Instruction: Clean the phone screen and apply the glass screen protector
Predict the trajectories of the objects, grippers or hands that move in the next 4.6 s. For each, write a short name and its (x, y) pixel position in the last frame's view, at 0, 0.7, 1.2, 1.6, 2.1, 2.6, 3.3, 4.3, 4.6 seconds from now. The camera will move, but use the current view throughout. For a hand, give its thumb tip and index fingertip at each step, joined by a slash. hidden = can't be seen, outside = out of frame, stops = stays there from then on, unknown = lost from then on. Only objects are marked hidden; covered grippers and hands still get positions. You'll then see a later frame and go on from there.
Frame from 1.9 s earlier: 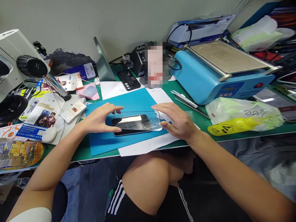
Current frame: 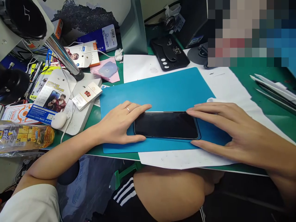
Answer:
left hand: (147, 140)/(153, 108) (147, 138)/(153, 108) (147, 139)/(152, 106) (145, 138)/(152, 106) (146, 138)/(152, 106) (147, 138)/(152, 107) (146, 137)/(151, 106) (145, 135)/(151, 105) (144, 133)/(151, 105)
right hand: (191, 138)/(186, 110) (193, 138)/(186, 110) (193, 137)/(184, 109) (192, 136)/(184, 109) (193, 137)/(186, 109) (194, 137)/(186, 109) (192, 134)/(184, 111) (193, 135)/(185, 111) (194, 133)/(186, 109)

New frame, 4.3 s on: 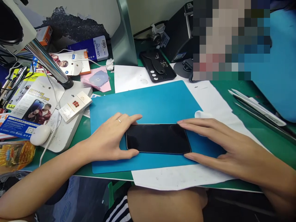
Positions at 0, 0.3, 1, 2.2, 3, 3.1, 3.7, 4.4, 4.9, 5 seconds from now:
clear glass screen protector: (158, 138) (158, 137) (161, 135) (163, 133) (164, 133) (164, 133) (163, 133) (163, 135) stops
left hand: (138, 151)/(144, 119) (137, 150)/(144, 119) (137, 147)/(146, 117) (136, 144)/(146, 116) (136, 144)/(147, 115) (136, 143)/(146, 115) (137, 145)/(146, 116) (139, 149)/(147, 118) stops
right hand: (186, 150)/(177, 125) (187, 148)/(178, 123) (189, 147)/(180, 122) (189, 150)/(182, 121) (189, 147)/(186, 117) (189, 147)/(186, 116) (191, 145)/(185, 118) (190, 145)/(185, 119) (190, 150)/(180, 130) (189, 150)/(179, 129)

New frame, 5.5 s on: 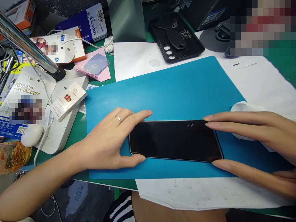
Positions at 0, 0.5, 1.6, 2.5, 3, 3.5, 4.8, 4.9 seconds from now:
clear glass screen protector: (176, 141) (175, 141) (175, 138) (174, 137) (164, 139) stops
white cleaning cloth: (247, 121) (247, 121) (247, 121) (247, 121) (247, 121) (247, 121) (160, 131) (171, 132)
left hand: (142, 153)/(152, 116) (144, 154)/(152, 116) (143, 153)/(156, 115) (140, 148)/(154, 112) (145, 156)/(154, 112) (143, 155)/(155, 113) (142, 156)/(146, 121) (142, 157)/(145, 123)
right hand: (211, 151)/(198, 124) (211, 156)/(199, 125) (214, 152)/(200, 128) (215, 154)/(205, 118) (216, 154)/(198, 130) unknown

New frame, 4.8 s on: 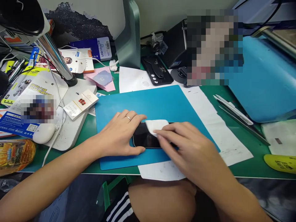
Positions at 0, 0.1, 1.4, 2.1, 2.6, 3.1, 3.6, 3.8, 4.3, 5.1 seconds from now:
white cleaning cloth: (157, 127) (164, 128) (188, 130) (178, 127) (162, 130) (158, 123) (157, 130) (157, 132) (168, 137) (153, 135)
right hand: (158, 136)/(153, 135) (162, 136)/(157, 135) (194, 138)/(182, 135) (179, 135)/(166, 134) (171, 136)/(161, 139) (166, 128)/(158, 132) (165, 135)/(161, 141) (165, 137)/(160, 143) (182, 142)/(173, 149) (163, 138)/(160, 141)

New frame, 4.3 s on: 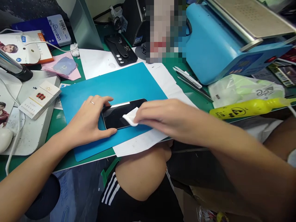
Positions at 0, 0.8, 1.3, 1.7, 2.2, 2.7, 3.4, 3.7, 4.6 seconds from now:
white cleaning cloth: (131, 117) (123, 118) (125, 116) (121, 118) (119, 117) (118, 119) (126, 116) (124, 117) (130, 117)
left hand: (117, 131)/(114, 102) (118, 130)/(115, 103) (119, 131)/(115, 99) (120, 131)/(114, 88) (119, 132)/(113, 86) (119, 134)/(114, 86) (121, 135)/(117, 89) (120, 134)/(116, 89) (119, 135)/(117, 92)
right hand: (141, 118)/(136, 126) (130, 118)/(129, 122) (129, 117)/(135, 120) (126, 120)/(133, 122) (125, 119)/(133, 122) (127, 118)/(132, 122) (128, 117)/(136, 121) (128, 119)/(135, 122) (138, 116)/(141, 119)

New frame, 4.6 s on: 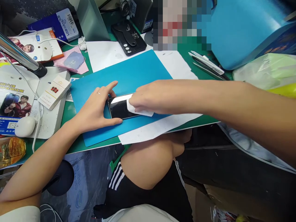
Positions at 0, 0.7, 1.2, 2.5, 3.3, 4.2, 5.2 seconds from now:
white cleaning cloth: (135, 107) (138, 107) (137, 108) (136, 108) (130, 109) (120, 105) (124, 103)
left hand: (123, 124)/(121, 83) (123, 123)/(122, 82) (123, 123)/(122, 82) (121, 122)/(122, 83) (122, 122)/(120, 84) (95, 91)/(95, 95) (95, 93)/(94, 99)
right hand: (143, 106)/(146, 109) (151, 107)/(149, 111) (148, 108)/(147, 111) (146, 108)/(147, 112) (136, 107)/(139, 116) (115, 125)/(106, 114) (108, 142)/(110, 108)

